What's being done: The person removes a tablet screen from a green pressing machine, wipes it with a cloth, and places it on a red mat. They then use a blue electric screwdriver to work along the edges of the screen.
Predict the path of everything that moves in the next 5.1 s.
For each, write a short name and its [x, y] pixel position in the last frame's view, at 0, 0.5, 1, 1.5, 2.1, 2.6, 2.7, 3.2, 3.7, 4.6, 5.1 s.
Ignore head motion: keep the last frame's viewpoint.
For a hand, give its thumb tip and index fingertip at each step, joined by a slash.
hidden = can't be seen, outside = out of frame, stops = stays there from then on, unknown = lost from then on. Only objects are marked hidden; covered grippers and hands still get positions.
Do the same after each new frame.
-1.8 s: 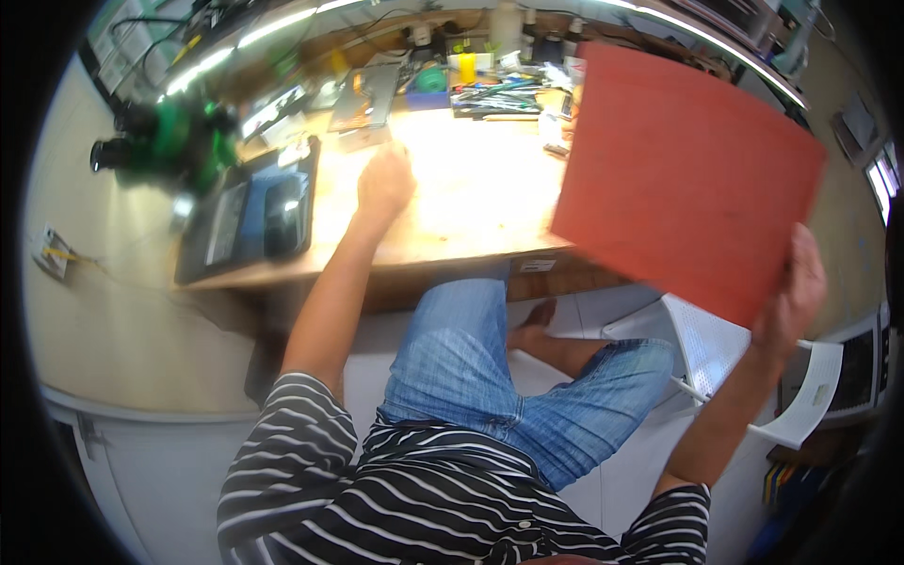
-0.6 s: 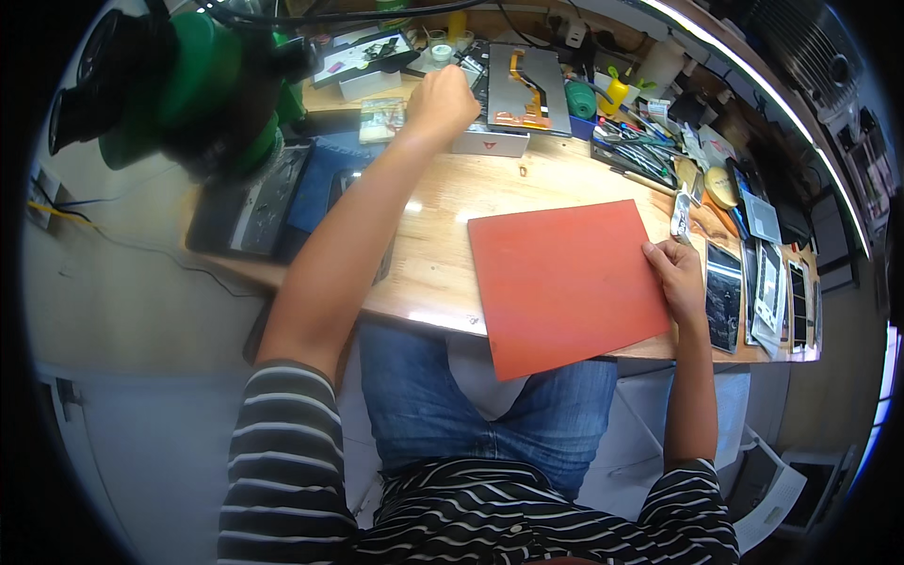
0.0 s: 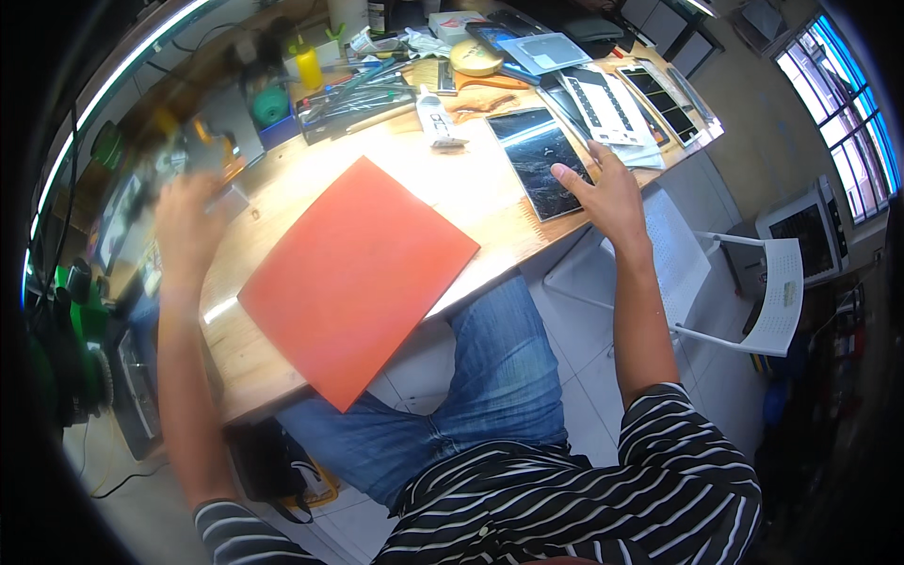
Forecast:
black tablet screen panel: [540, 162] [545, 154] [338, 301] [337, 298] [357, 278] [336, 216] [344, 207] [355, 221] [381, 242] [331, 286] [331, 286]
left hand: [215, 199]/[204, 178] [368, 389]/[335, 307] [343, 367]/[242, 302] [346, 382]/[267, 307] [366, 338]/[329, 216] [309, 244]/[303, 160] [308, 244]/[304, 152] [335, 275]/[305, 160] [370, 289]/[319, 167] [373, 368]/[331, 295] [445, 373]/[380, 286]
right hand: [545, 171]/[589, 144] [547, 175]/[586, 128] [434, 302]/[333, 222] [435, 278]/[393, 179] [470, 250]/[463, 215] [401, 348]/[334, 309] [413, 284]/[342, 248] [430, 203]/[406, 202] [429, 220]/[431, 199] [417, 233]/[425, 161] [365, 244]/[359, 165]

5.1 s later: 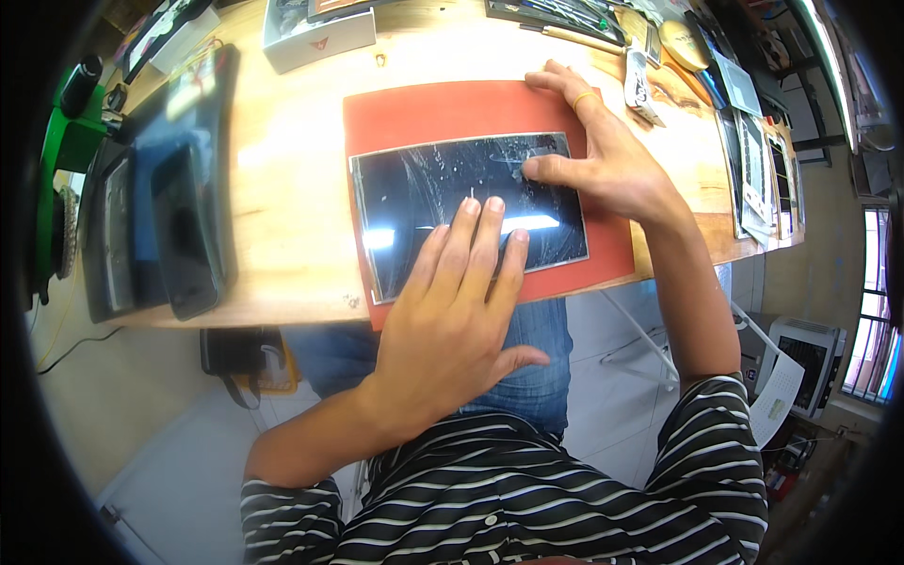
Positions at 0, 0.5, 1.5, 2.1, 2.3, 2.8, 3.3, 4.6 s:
left hand: [541, 361]/[521, 235] [542, 367]/[511, 251] [492, 273]/[514, 213] [492, 276]/[519, 212] [490, 274]/[516, 210] [490, 276]/[518, 212] [485, 273]/[514, 212] [548, 263]/[578, 122]
right hand: [519, 173]/[541, 78] [513, 179]/[545, 64] [511, 174]/[553, 60] [526, 164]/[563, 54] [510, 159]/[553, 52] [522, 163]/[555, 52] [531, 155]/[559, 62] [690, 98]/[693, 94]

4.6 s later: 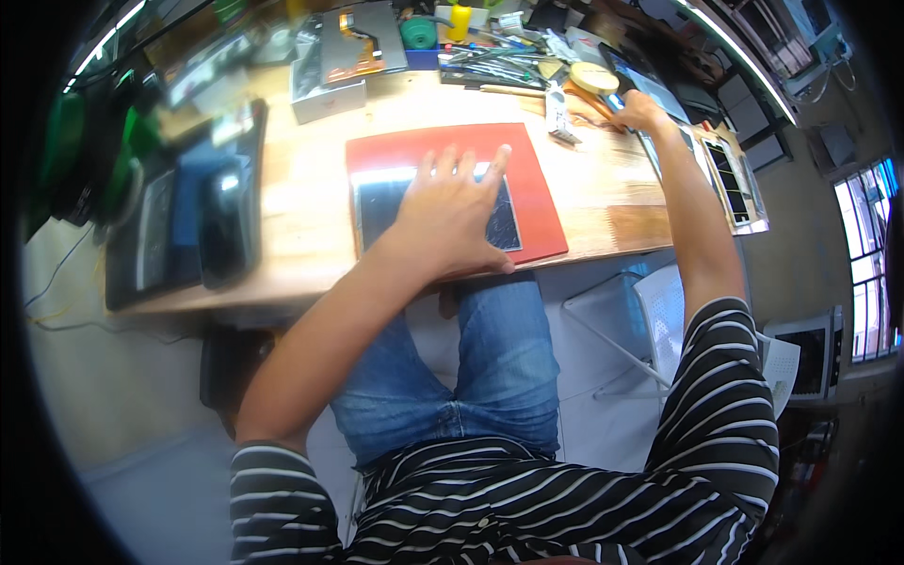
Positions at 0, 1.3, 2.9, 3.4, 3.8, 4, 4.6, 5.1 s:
black tablet screen panel: [435, 212] [426, 214] [419, 224] stops
blue electric screwdriver: [614, 102] [586, 262] [565, 286] [557, 276] [556, 292] stops
left hand: [502, 259]/[506, 146] [437, 300]/[476, 259] [434, 329]/[444, 279] [537, 374]/[554, 311] [541, 370]/[551, 303] [515, 369]/[533, 306] [457, 320]/[463, 265] [447, 316]/[454, 263]
right hand: [621, 124]/[624, 121] [597, 293]/[569, 229] [581, 261]/[547, 244] [578, 252]/[548, 235] [573, 257]/[536, 255] [575, 254]/[537, 259] [569, 260]/[531, 249] [569, 260]/[532, 248]

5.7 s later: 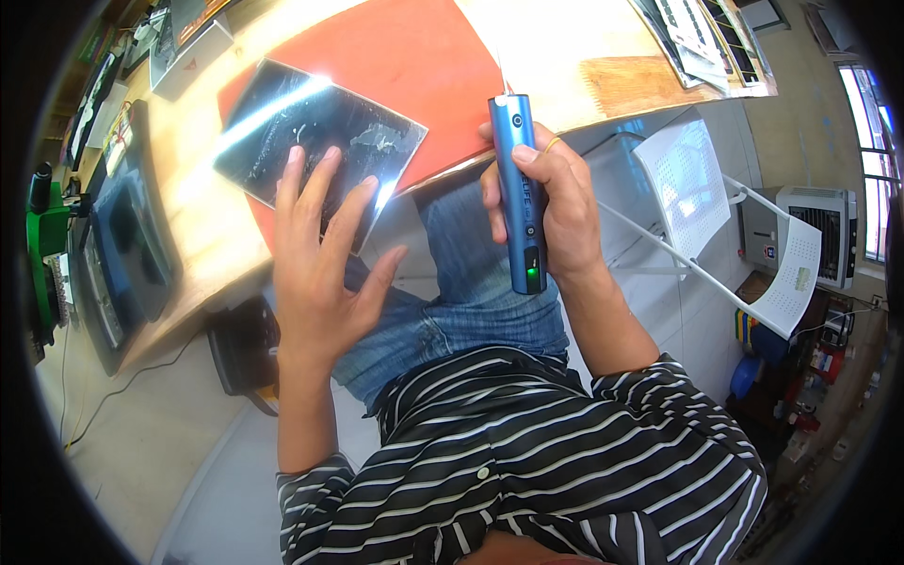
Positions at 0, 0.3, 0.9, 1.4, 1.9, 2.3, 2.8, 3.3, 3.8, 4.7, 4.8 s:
blue electric screwdriver: [518, 194] [521, 195] [527, 200] [525, 189] [520, 189] [523, 188] [515, 206] [500, 289] [472, 299] stops
left hand: [389, 247]/[373, 183] [391, 247]/[372, 182] [393, 247]/[372, 182] [434, 272]/[421, 206] [503, 304]/[520, 238] [503, 302]/[522, 236] [455, 280]/[426, 187] [399, 264]/[369, 192] [398, 260]/[375, 180] [399, 264]/[395, 172] [398, 266]/[396, 173]
right hand: [528, 144]/[484, 135] [538, 133]/[489, 142] [542, 127]/[498, 158] [543, 123]/[490, 124] [523, 122]/[498, 131] [528, 123]/[491, 120] [526, 151]/[472, 140] [499, 254]/[444, 257] [464, 261]/[416, 273] [476, 257]/[424, 266] [477, 258]/[424, 267]

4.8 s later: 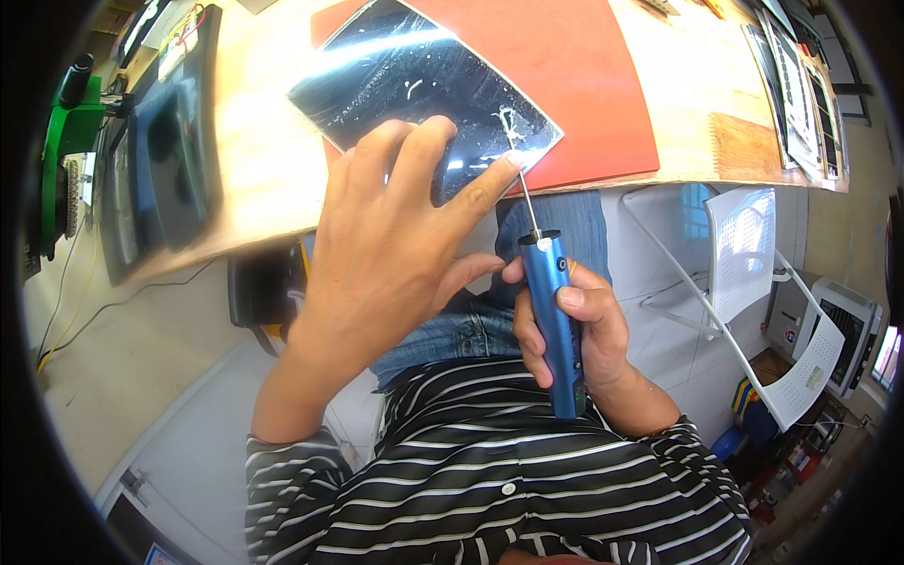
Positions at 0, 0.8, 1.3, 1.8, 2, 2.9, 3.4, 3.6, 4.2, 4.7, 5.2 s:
blue electric screwdriver: [554, 322] [583, 336] [608, 440] [679, 393] [622, 354] [609, 317] [611, 314] [615, 314] [618, 310] [621, 303] [622, 301]
left hand: [477, 266]/[512, 168] [490, 187]/[505, 133] [458, 480]/[451, 461] [337, 353]/[334, 345] outside [471, 154]/[508, 135] [532, 252]/[504, 236] [537, 268]/[491, 253] [510, 264]/[486, 254] [514, 254]/[496, 244] [517, 244]/[502, 237]
right hand: [570, 285]/[504, 273] [593, 318]/[534, 301] [615, 463]/[569, 446] [671, 418]/[620, 402] [639, 343]/[575, 337] [615, 287]/[552, 300] [617, 286]/[554, 296] [623, 283]/[558, 295] [629, 277]/[564, 290] [635, 271]/[570, 283] [637, 269]/[572, 280]

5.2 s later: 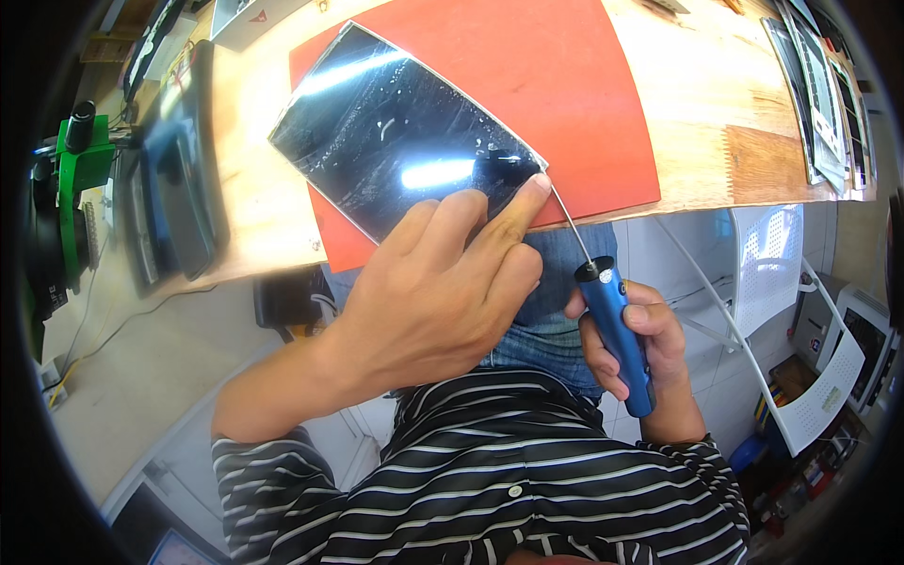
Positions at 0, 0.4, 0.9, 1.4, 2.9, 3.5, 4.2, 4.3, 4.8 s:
black tablet screen panel: [405, 144] [405, 144] [405, 144] [405, 144] [405, 144] [405, 144] [405, 144] [399, 150] [466, 175]
blue electric screwdriver: [616, 336] [622, 336] [624, 416] [672, 404] [563, 363] [568, 366] [602, 257] [592, 271] [596, 377]
left hand: [503, 279]/[485, 275] [518, 269]/[495, 266] [469, 404]/[475, 391] [257, 262]/[240, 268] [523, 307]/[552, 211] [525, 306]/[554, 207] [417, 288]/[409, 280] [424, 283]/[423, 270] [318, 120]/[341, 147]
right hand: [633, 304]/[568, 309] [643, 304]/[576, 306] [620, 433]/[575, 423] [684, 407]/[626, 400] [584, 329]/[525, 322] [590, 339]/[533, 324] [625, 221]/[582, 177] [596, 233]/[561, 185] [601, 374]/[563, 325]

